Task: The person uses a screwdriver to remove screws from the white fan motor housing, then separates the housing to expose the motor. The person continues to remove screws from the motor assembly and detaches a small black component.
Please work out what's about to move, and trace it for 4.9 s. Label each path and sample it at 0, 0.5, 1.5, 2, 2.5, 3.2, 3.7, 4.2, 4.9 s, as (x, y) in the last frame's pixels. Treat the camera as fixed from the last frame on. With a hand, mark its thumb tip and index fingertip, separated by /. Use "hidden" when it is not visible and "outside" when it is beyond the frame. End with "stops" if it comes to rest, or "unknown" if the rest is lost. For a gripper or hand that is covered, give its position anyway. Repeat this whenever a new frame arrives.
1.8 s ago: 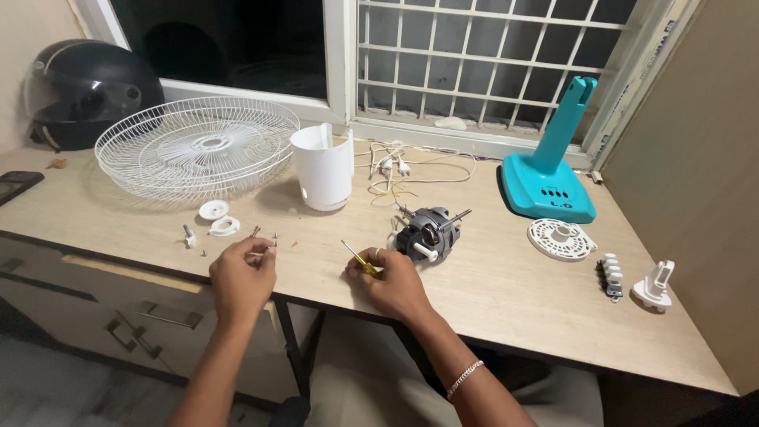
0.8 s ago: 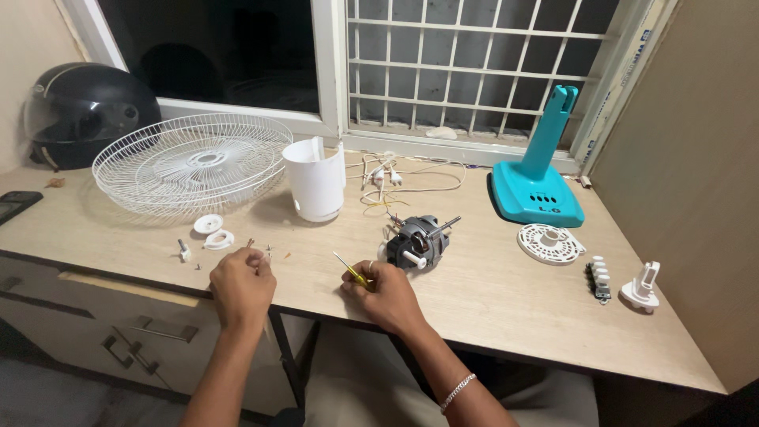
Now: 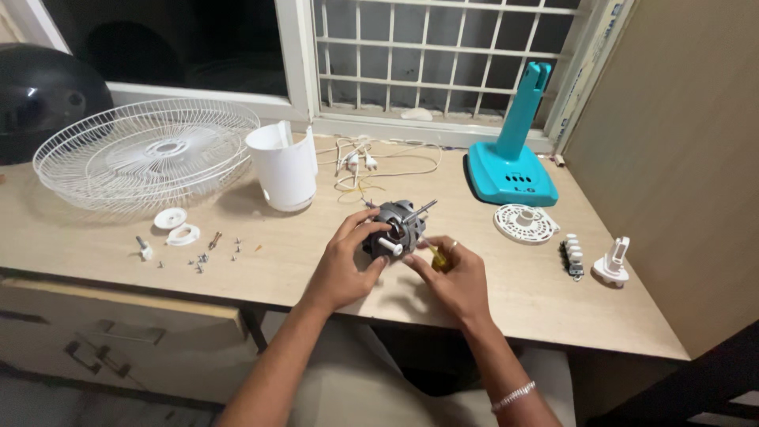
yellow-handled screwdriver: (435, 254) (423, 260) (450, 256) (463, 249) (459, 247) (453, 247) (460, 246) (443, 247) (443, 247)
black gearbox cover with white shaft: (387, 244) (393, 245) (403, 249) (418, 237) (415, 234) (411, 237) (416, 238) (399, 252) (394, 248)
left hand: (381, 263)/(387, 230) (387, 267)/(391, 231) (381, 265)/(391, 234) (389, 267)/(390, 235) (398, 270)/(390, 235) (398, 272)/(390, 233) (398, 273)/(388, 234) (410, 294)/(401, 233) (402, 282)/(396, 236)
right hand: (408, 260)/(421, 252) (401, 254)/(405, 244) (427, 246)/(427, 248) (444, 236)/(434, 248) (440, 235)/(430, 248) (433, 238)/(425, 255) (441, 236)/(433, 251) (426, 241)/(421, 263) (425, 243)/(417, 250)

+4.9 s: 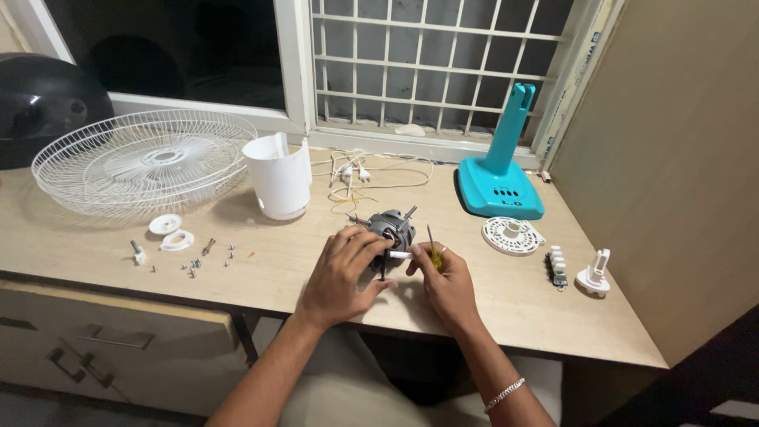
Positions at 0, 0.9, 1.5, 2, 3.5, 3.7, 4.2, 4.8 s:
black gearbox cover with white shaft: (387, 255) (393, 237) (393, 237) (389, 242) (315, 224) (308, 226) (312, 217) (313, 220)
left hand: (394, 287)/(389, 242) (377, 259)/(373, 243) (375, 258)/(374, 240) (375, 259)/(370, 247) (305, 229)/(312, 232) (304, 230)/(309, 234) (313, 228)/(306, 219) (321, 237)/(303, 211)

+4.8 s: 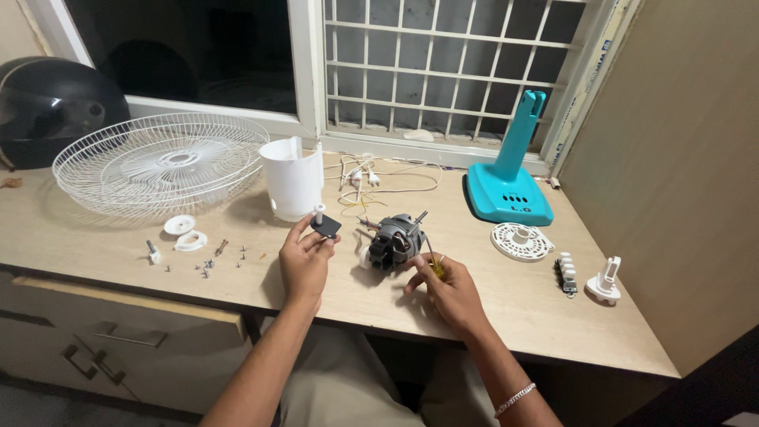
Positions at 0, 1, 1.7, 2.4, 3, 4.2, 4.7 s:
yellow-handled screwdriver: (435, 266) (437, 266) (436, 265) (436, 264) (434, 264) (445, 269) (468, 278)
black gearbox cover with white shaft: (324, 224) (316, 229) (316, 232) (311, 228) (275, 210) (410, 251) (425, 277)
left hand: (331, 241)/(314, 215) (338, 227)/(313, 220) (348, 238)/(294, 206) (334, 226)/(307, 213) (280, 216)/(271, 192) (419, 271)/(403, 220) (411, 279)/(415, 257)
right hand: (419, 259)/(406, 268) (419, 258)/(408, 268) (419, 259)/(408, 268) (420, 259)/(407, 268) (418, 260)/(407, 268) (423, 264)/(419, 261) (453, 270)/(460, 303)

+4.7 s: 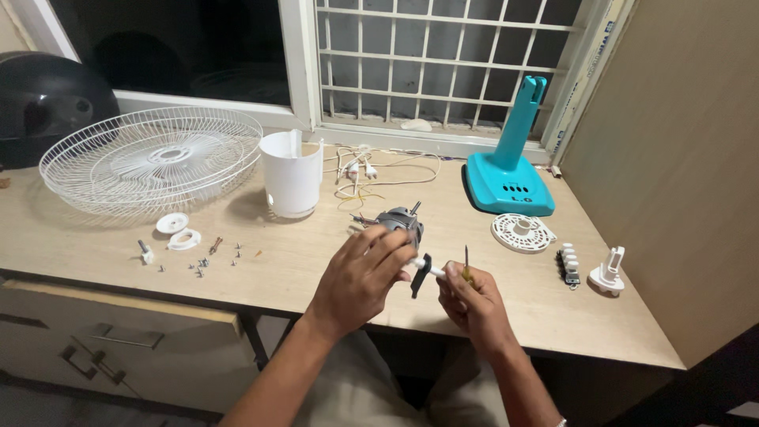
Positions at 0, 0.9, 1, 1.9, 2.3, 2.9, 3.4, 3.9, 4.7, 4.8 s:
yellow-handled screwdriver: (466, 272) (466, 283) (474, 282) (469, 280) (483, 273) (474, 273) (480, 272) (475, 275) (469, 270) (462, 274)
black gearbox cover with white shaft: (422, 272) (427, 280) (432, 275) (425, 272) (436, 265) (430, 269) (436, 265) (431, 270) (427, 284) (429, 289)
left hand: (408, 274)/(412, 251) (404, 277)/(408, 274) (413, 275)/(412, 268) (399, 267)/(403, 268) (418, 262)/(409, 256) (404, 261)/(402, 267) (415, 265)/(410, 261) (409, 260)/(407, 268) (446, 292)/(422, 280) (427, 275)/(413, 289)
right hand: (451, 264)/(459, 297) (446, 272)/(453, 295) (450, 267)/(458, 296) (446, 266)/(449, 292) (459, 259)/(458, 285) (453, 263)/(451, 287) (456, 260)/(456, 284) (453, 264)/(447, 283) (445, 260)/(453, 293) (440, 264)/(448, 299)

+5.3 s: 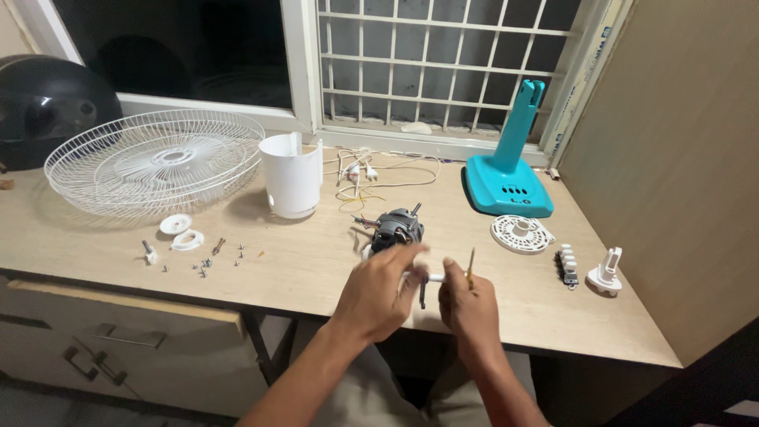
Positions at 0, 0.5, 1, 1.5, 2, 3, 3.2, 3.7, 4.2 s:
yellow-handled screwdriver: (470, 275) (476, 272) (473, 272) (466, 278) (474, 286) (471, 272) (464, 278) (473, 277) (503, 276)
black gearbox cover with white shaft: (423, 281) (433, 285) (429, 286) (426, 292) (428, 285) (428, 280) (430, 284) (440, 279) (438, 275)
left hand: (428, 267)/(421, 263) (454, 328)/(427, 271) (419, 291)/(427, 271) (408, 290)/(408, 295) (410, 291)/(417, 301) (433, 287)/(422, 277) (426, 279)/(417, 286) (437, 286)/(430, 283) (443, 286)/(433, 276)
right hand: (451, 263)/(452, 297) (452, 265)/(460, 297) (451, 267)/(464, 297) (443, 269)/(458, 304) (452, 268)/(461, 306) (448, 260)/(459, 294) (441, 263)/(449, 303) (446, 258)/(452, 288) (451, 267)/(456, 258)

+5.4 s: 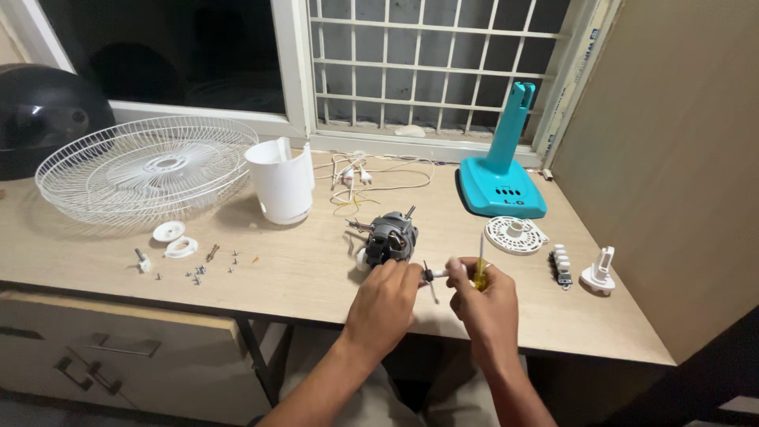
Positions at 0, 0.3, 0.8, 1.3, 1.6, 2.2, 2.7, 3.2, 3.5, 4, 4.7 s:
yellow-handled screwdriver: (480, 269) (471, 269) (469, 271) (474, 277) (471, 281) (465, 287) (471, 272) (458, 272) (450, 271) (438, 264) (440, 258)
black gearbox cover with white shaft: (429, 278) (423, 281) (425, 281) (433, 294) (424, 288) (422, 287) (437, 292) (429, 283) (427, 285) (417, 278) (419, 276)
left hand: (412, 285)/(417, 275) (407, 281)/(408, 286) (408, 289)/(414, 288) (429, 289)/(414, 301) (415, 267)/(406, 302) (416, 264)/(412, 301) (447, 306)/(445, 274) (431, 292)/(428, 281) (425, 288)/(415, 290) (414, 274)/(408, 283) (415, 268)/(407, 277)
right hand: (452, 258)/(448, 270) (443, 262)/(442, 271) (447, 264)/(449, 276) (449, 253)/(463, 304) (446, 257)/(449, 304) (438, 264)/(456, 296) (452, 258)/(458, 298) (438, 260)/(449, 299) (428, 261)/(443, 298) (419, 256)/(425, 286) (416, 252)/(423, 283)

